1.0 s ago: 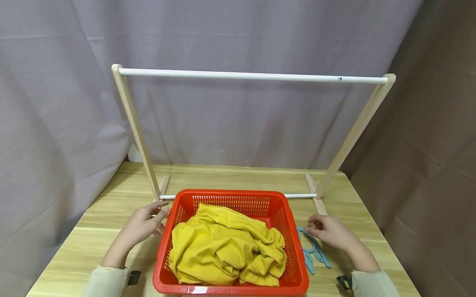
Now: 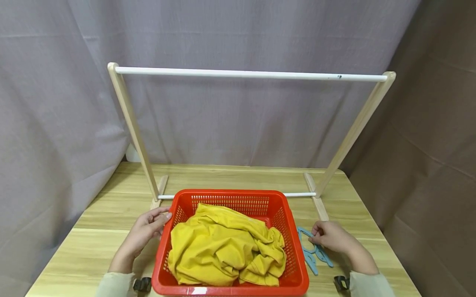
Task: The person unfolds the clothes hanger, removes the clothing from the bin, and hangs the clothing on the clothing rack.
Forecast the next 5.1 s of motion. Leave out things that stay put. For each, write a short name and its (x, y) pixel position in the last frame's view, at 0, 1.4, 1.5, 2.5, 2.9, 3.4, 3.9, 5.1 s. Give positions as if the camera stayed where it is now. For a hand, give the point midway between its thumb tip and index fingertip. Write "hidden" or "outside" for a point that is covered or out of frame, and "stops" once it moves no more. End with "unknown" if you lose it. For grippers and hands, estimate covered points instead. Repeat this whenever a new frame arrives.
light blue folding clothes hanger: (312, 246) (312, 226) (313, 223) (291, 188) (277, 183) (269, 181) (266, 180) (251, 179)
left hand: (181, 212) (180, 212) (180, 211) (180, 211) (180, 211) (180, 212) (181, 211) (218, 189)
right hand: (318, 237) (320, 214) (321, 211) (305, 181) (292, 177) (282, 175) (280, 175) (265, 173)

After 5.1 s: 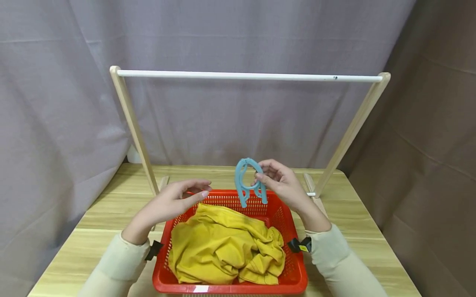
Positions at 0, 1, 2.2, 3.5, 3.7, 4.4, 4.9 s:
light blue folding clothes hanger: (250, 178) (234, 179) (234, 173) (237, 164) (236, 163) (236, 168) (237, 175)
left hand: (218, 189) (236, 191) (234, 189) (221, 181) (220, 181) (216, 181) (215, 185)
right hand: (264, 173) (251, 177) (251, 183) (263, 178) (265, 177) (271, 176) (275, 175)

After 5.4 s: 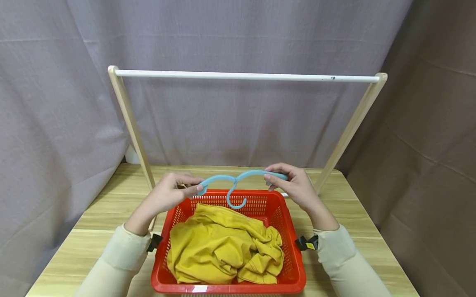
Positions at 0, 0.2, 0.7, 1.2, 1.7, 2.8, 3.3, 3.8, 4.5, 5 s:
light blue folding clothes hanger: (236, 181) (236, 187) (235, 195) (235, 206) (235, 210) (235, 202) (237, 200) (237, 193) (234, 171) (234, 171)
right hand: (274, 175) (273, 176) (271, 179) (268, 186) (268, 188) (272, 184) (274, 180) (274, 178) (273, 183) (272, 183)

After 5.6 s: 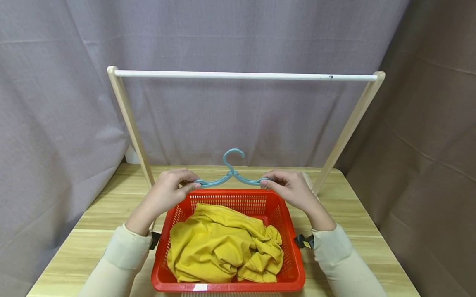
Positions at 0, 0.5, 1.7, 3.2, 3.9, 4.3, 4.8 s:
light blue folding clothes hanger: (232, 172) (232, 172) (228, 170) (227, 168) (228, 166) (229, 164) (229, 159)
left hand: (210, 185) (209, 184) (198, 174) (190, 171) (186, 167) (183, 165) (178, 162)
right hand: (270, 183) (270, 182) (276, 176) (287, 172) (292, 168) (294, 166) (298, 162)

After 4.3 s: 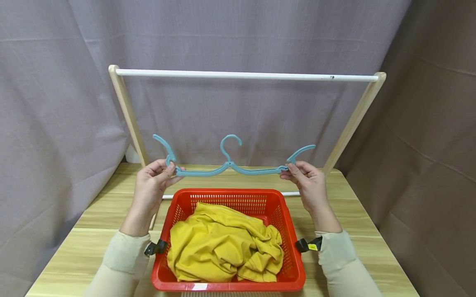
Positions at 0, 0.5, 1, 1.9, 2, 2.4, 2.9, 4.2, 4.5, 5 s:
light blue folding clothes hanger: (230, 164) (230, 159) (231, 154) stops
right hand: (295, 166) (299, 162) (301, 159) (302, 159) (301, 159) (301, 158) (300, 158) (280, 173) (279, 173) (266, 164)

